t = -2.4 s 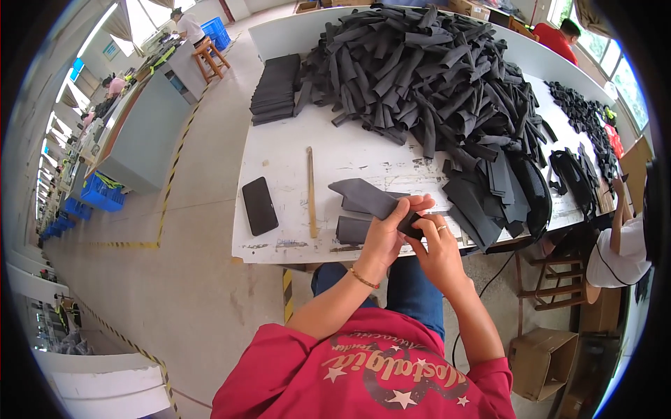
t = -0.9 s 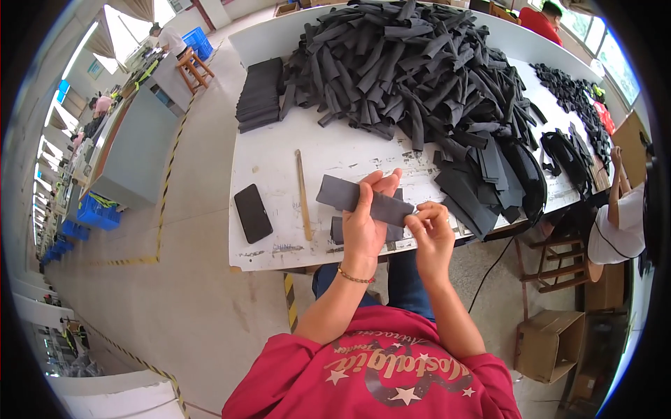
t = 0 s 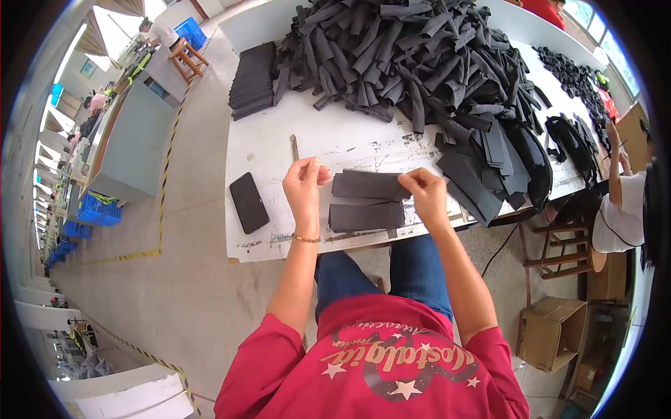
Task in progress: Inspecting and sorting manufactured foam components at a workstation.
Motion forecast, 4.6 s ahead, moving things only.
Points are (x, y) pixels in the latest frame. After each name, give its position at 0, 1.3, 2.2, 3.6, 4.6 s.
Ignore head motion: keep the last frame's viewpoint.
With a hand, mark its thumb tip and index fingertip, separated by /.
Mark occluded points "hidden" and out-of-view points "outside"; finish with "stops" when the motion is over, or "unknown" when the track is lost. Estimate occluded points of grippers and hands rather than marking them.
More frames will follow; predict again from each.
dark gray fabric sleeve: hidden (346, 126) (356, 161) (367, 176) (354, 190)
flat dark foam strip: hidden (420, 163) (406, 195) (405, 204) (399, 204)
left hand: (317, 159)/(320, 161) (338, 125)/(351, 127) (359, 154)/(364, 151) (395, 175)/(411, 174) (376, 181)/(391, 176)
right hand: (401, 177)/(403, 180) (412, 181)/(434, 179) (421, 212)/(424, 194) (409, 219)/(415, 207) (411, 215)/(413, 212)

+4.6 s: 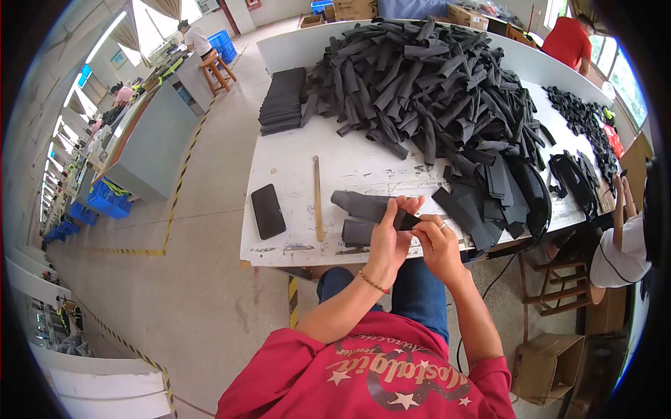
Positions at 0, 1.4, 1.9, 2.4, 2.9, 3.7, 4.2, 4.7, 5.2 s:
dark gray fabric sleeve: (369, 206) (373, 208) (375, 207) (373, 209) (383, 205) (386, 213) stops
dark gray fabric sleeve: (389, 145) (389, 145) (389, 145) (389, 145) (389, 145) (389, 145) (391, 145) (379, 169) (384, 177)
flat dark foam strip: hidden (450, 207) (450, 207) (450, 207) (450, 207) (450, 207) (443, 213) (430, 200) (424, 216)
left hand: (390, 199)/(403, 197) (365, 190)/(384, 181) (347, 183)/(361, 175) (338, 179)/(350, 177) (352, 195)/(357, 197) (361, 172)/(353, 171) (387, 143)/(385, 148) (372, 170)/(376, 166) (380, 166)/(385, 170)
right hand: (418, 232)/(419, 229) (413, 237)/(414, 234) (405, 211)/(410, 210) (402, 225)/(405, 216) (427, 225)/(430, 202) (425, 212)/(433, 205) (445, 226)/(447, 220) (425, 212)/(438, 205) (423, 229)/(429, 206)

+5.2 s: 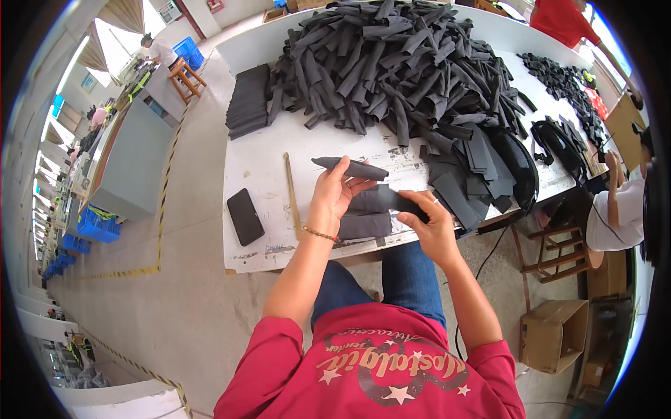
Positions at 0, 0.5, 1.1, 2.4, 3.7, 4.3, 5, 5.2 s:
dark gray fabric sleeve: (352, 168) (350, 170) (356, 176) (337, 179) (351, 191) (345, 192) (350, 197) (355, 195)
flat dark foam strip: (401, 203) (410, 203) (397, 193) (386, 212) hidden hidden hidden hidden
left hand: (349, 156)/(355, 159) (358, 165)/(361, 165) (362, 165)/(368, 169) (359, 174)/(374, 175) (363, 179)/(379, 171) (345, 174)/(363, 165) (311, 175)/(317, 170) (328, 178)/(324, 177)
right hand: (401, 217)/(405, 192) (406, 216)/(410, 196) (406, 205)/(408, 191) (391, 230)/(398, 219) (392, 213)/(394, 210) (391, 208)/(395, 206) (387, 193)/(387, 195) (387, 186)/(391, 186)

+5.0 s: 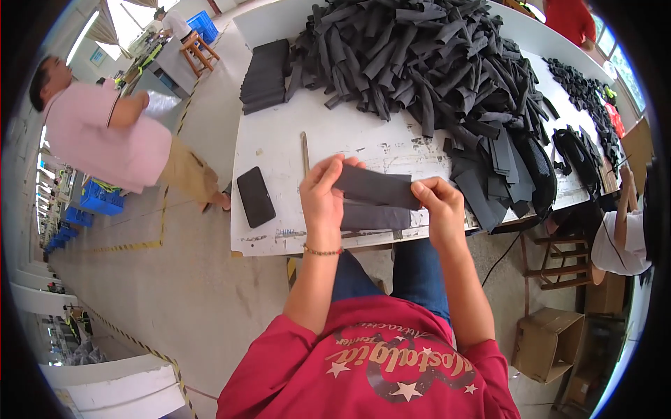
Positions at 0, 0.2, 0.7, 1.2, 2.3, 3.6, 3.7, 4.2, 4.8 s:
dark gray fabric sleeve: (427, 115) (427, 115) (427, 115) (413, 117) (397, 165) (382, 180) (383, 183) (378, 183) (377, 182)
flat dark foam strip: hidden hidden hidden (462, 192) (433, 194) (425, 206) hidden hidden hidden
left hand: (335, 159)/(341, 155) (351, 163)/(346, 161) (413, 111)/(407, 116) (407, 111)/(400, 113) (397, 157)/(402, 156) (387, 164)/(402, 159) (386, 165)/(403, 159) stops
right hand: (414, 186)/(413, 188) (412, 178)/(416, 178) (464, 202)/(475, 193) (464, 205)/(463, 200) (440, 205)/(445, 189) (421, 219)/(430, 212) (420, 214)/(427, 210) (415, 211)/(421, 207) (410, 198)/(417, 200)

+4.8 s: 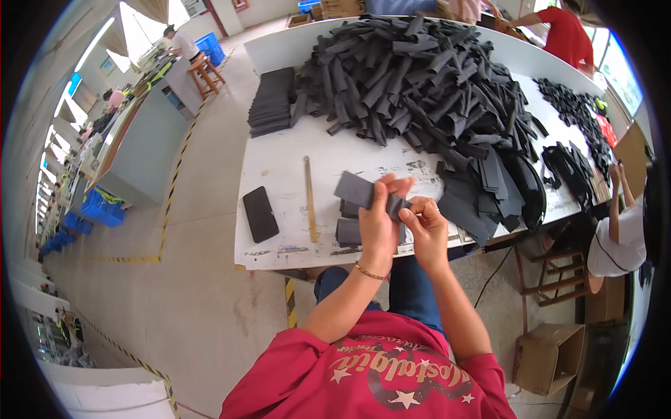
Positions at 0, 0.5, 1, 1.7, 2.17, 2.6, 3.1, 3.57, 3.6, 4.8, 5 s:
dark gray fabric sleeve: (372, 197) (387, 211) (363, 220) (366, 236) (374, 213) stops
dark gray fabric sleeve: hidden hidden hidden (452, 158) (452, 158) (452, 158) (457, 159) (433, 185) (431, 184) (406, 176) (409, 178)
left hand: (376, 183)/(391, 176) (350, 190)/(359, 184) (332, 199)/(340, 197) (342, 227)/(341, 223) (366, 217)/(362, 199) (370, 204)/(364, 190) (372, 192)/(365, 178) (427, 171)/(438, 178) (426, 170)/(436, 177) (406, 170)/(411, 174) (410, 173)/(413, 175)
right hand: (402, 213)/(409, 215) (416, 219)/(422, 219) (398, 225)/(402, 223) (398, 235)/(403, 231) (402, 221)/(411, 208) (370, 216)/(379, 194) (460, 166)/(471, 159) (450, 207)/(449, 209) (451, 211)/(450, 213) (441, 211)/(448, 193) (445, 208)/(447, 193)

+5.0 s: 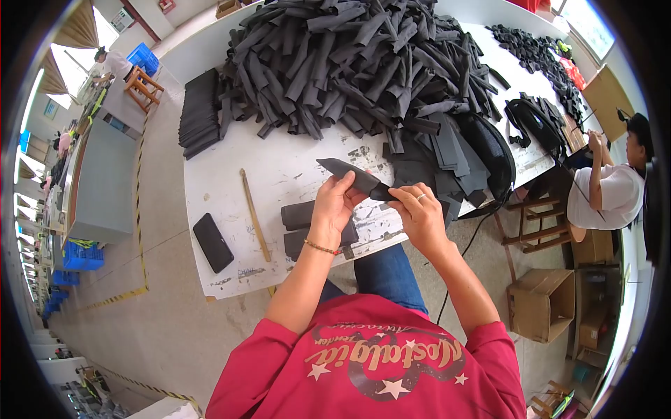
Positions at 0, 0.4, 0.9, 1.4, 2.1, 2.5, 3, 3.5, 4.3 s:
dark gray fabric sleeve: (350, 176) (351, 174) (350, 172) (333, 176) (333, 187) (326, 184) (322, 186) (315, 185) (313, 196)
left hand: (350, 170)/(354, 170) (354, 171)/(359, 169) (360, 173)/(362, 169) (365, 176)/(379, 178) (321, 163)/(337, 154) (329, 168)/(344, 159) (326, 174)/(340, 162) (310, 170)/(326, 158) (269, 179)/(290, 165)
right hand: (394, 205)/(394, 191) (401, 197)/(402, 185) (399, 194)/(397, 184) (369, 217)/(374, 199) (380, 213)/(384, 205) (374, 205)/(377, 201) (367, 208)/(369, 204) (359, 208)/(361, 204) (349, 187)/(350, 189)

